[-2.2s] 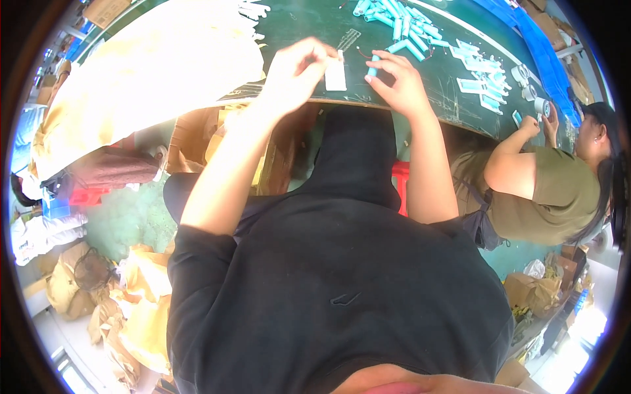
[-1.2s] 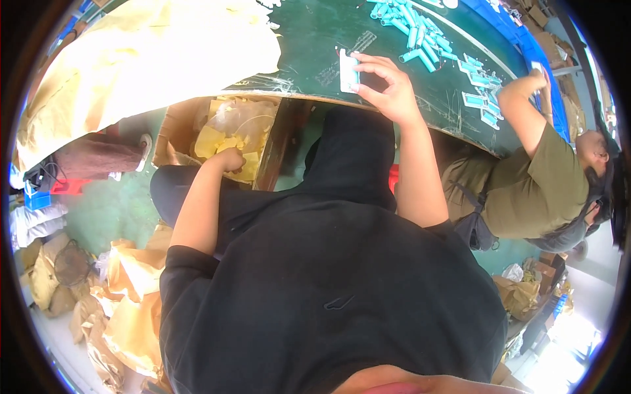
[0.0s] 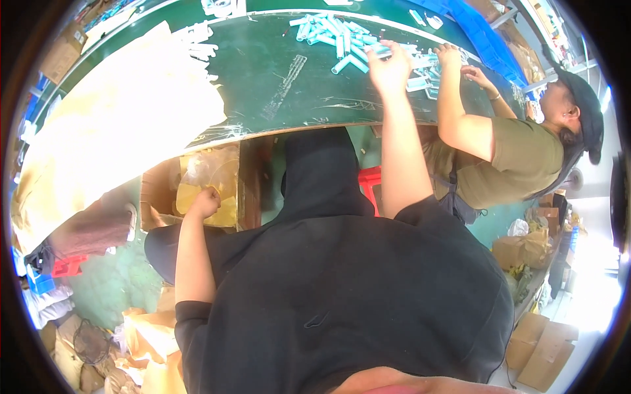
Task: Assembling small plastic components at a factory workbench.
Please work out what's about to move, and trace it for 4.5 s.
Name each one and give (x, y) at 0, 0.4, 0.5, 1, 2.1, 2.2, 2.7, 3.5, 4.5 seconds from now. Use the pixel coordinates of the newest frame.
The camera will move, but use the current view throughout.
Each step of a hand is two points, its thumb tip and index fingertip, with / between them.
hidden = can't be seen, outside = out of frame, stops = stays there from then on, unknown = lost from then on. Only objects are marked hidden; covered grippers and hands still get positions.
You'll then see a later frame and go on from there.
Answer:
white plastic holder plate: hidden hidden hidden hidden (274, 62) (281, 72) (290, 93) (293, 100) (288, 96)
teal cylindrical battery: (341, 65) (341, 65) (341, 65) (342, 64) (328, 66) (325, 67) (317, 71) (315, 74) (295, 97)
left hand: (219, 201)/(218, 201) (218, 204)/(217, 206) (218, 204)/(218, 208) (274, 177)/(257, 177) (265, 45)/(269, 25) (270, 55)/(275, 35) (286, 101)/(289, 99) (288, 95)/(291, 90) (206, 198)/(205, 198)
right hand: (368, 51)/(383, 44) (382, 40)/(387, 34) (353, 58)/(355, 53) (331, 70)/(341, 57) (318, 74)/(324, 62) (316, 75)/(322, 64) (309, 78)/(316, 61) (312, 82)/(312, 65) (302, 107)/(295, 89)

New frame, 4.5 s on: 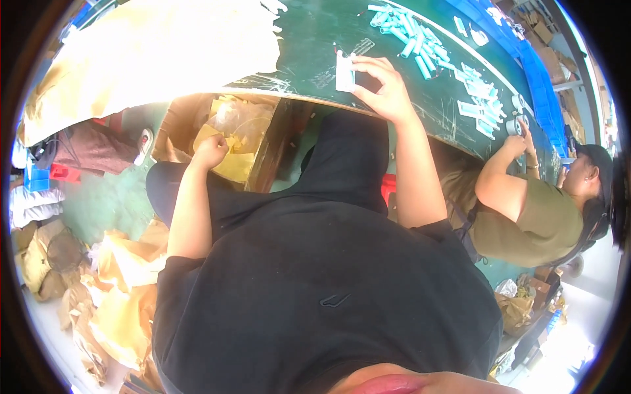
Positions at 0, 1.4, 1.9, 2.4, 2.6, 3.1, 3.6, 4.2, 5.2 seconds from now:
large brown paper sack: (158, 57) (133, 48) (122, 55) (145, 45) (145, 47) (124, 44) (114, 55) (128, 44) (131, 48)
heap of white plastic plates: outside outside outside outside (289, 1) (303, 19) (282, 41) (294, 32) (297, 22)
left hand: (226, 147)/(225, 146) (173, 94)/(143, 85) (198, 99)/(177, 79) (198, 103)/(179, 79) (196, 104)/(179, 79) (221, 95)/(178, 72) (238, 73)/(204, 38) (232, 73)/(189, 50) (206, 41)/(199, 38)
right hand: (354, 89)/(353, 68) (288, 46)/(259, 45) (196, 7)/(177, 17) (256, 45)/(249, 25) (278, 58)/(270, 32) outside outside outside (276, 71)/(278, 34)

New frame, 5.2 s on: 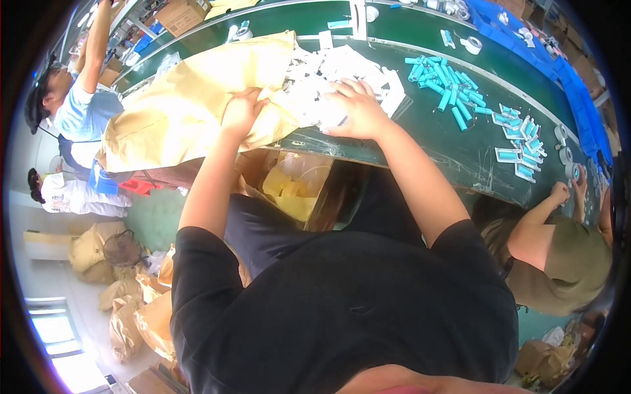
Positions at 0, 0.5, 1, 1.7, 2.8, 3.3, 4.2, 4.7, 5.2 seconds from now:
large brown paper sack: (202, 106) (193, 110) (189, 103) (184, 97) (181, 122) (179, 130) (185, 123) (182, 114) (178, 103)
heap of white plastic plates: (343, 84) (338, 85) (343, 86) (346, 82) (326, 91) (318, 88) (322, 92) (320, 92) (335, 89)
left hand: (267, 101)/(261, 96) (216, 85)/(217, 76) (186, 76)/(191, 70) (158, 85)/(160, 78) (156, 132)/(160, 119) (181, 135)/(182, 127) (168, 133)/(172, 127) (149, 125)/(155, 113) (137, 111)/(143, 100)
right hand: (329, 131)/(328, 96) (333, 129)/(329, 96) (333, 130)/(329, 97) (331, 128)/(330, 98) (332, 111)/(327, 90) (287, 102)/(279, 68) (312, 80)/(295, 65) (336, 74)/(323, 56) (305, 70)/(298, 40)

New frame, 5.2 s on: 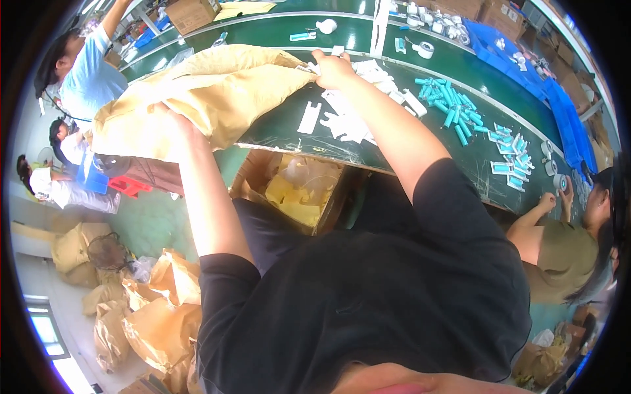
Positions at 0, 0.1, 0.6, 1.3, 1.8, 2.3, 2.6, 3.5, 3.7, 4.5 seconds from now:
large brown paper sack: (197, 98) (192, 100) (198, 83) (101, 168) (148, 262) (197, 267) (219, 261) (227, 253) stops
left hand: (152, 100)/(158, 90) (143, 102)/(150, 91) (118, 68)/(129, 53) unknown
right hand: (319, 81)/(314, 52) (320, 78)/(315, 47) (323, 81)/(335, 37) (175, 36)/(183, 32) (147, 161)/(153, 157) (196, 176)/(200, 174) (226, 238)/(217, 230) (395, 124)/(402, 103) (391, 126)/(395, 105) (395, 130)/(405, 109)

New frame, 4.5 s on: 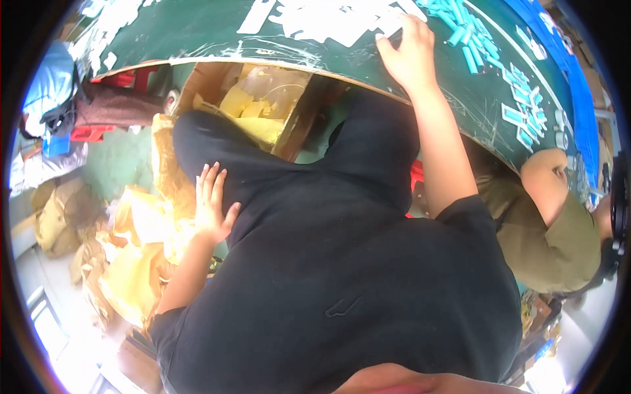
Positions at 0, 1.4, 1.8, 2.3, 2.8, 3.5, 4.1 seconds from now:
white plastic holder plate: hidden hidden hidden hidden outside outside (387, 69)
left hand: (237, 204)/(225, 170) (234, 217)/(227, 195) (237, 208)/(228, 187) (229, 154)/(232, 147) outside outside (360, 66)/(382, 59)
right hand: (383, 37)/(401, 14) (385, 46)/(406, 17) (344, 42)/(384, 1) (360, 8)/outside (383, 11)/outside (368, 8)/outside outside

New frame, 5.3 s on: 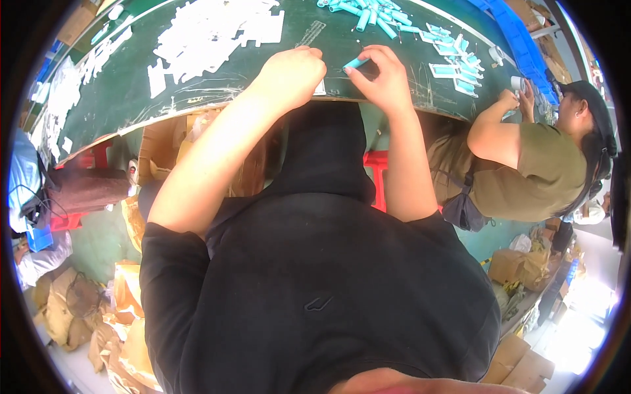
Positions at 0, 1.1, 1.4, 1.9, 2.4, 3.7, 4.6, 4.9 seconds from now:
white plastic holder plate: (318, 85) (318, 83) (323, 77) (316, 73) (318, 70) (456, 19) hidden hidden
teal cylindrical battery: (356, 63) (358, 67) (359, 66) (346, 55) (326, 66) (428, 10) hidden hidden
white plastic holder plate: hidden hidden hidden hidden hidden (274, 25) (301, 60) (301, 64)
teal cylindrical battery: hidden hidden hidden hidden hidden (362, 19) (351, 31) (334, 56)
left hand: (304, 75)/(307, 73) (308, 72)/(310, 68) (308, 67)/(315, 62) (304, 55)/(312, 50) (228, 147)/(232, 146) (305, 62)/(294, 32) (302, 71)/(305, 64) (290, 67)/(293, 65)
right hand: (354, 70)/(364, 58) (359, 77)/(359, 59) (359, 76)/(359, 58) (350, 72)/(348, 49) (341, 82)/(327, 58) (418, 11)/(432, 9) (366, 17)/(362, 15) (341, 30)/(340, 24)

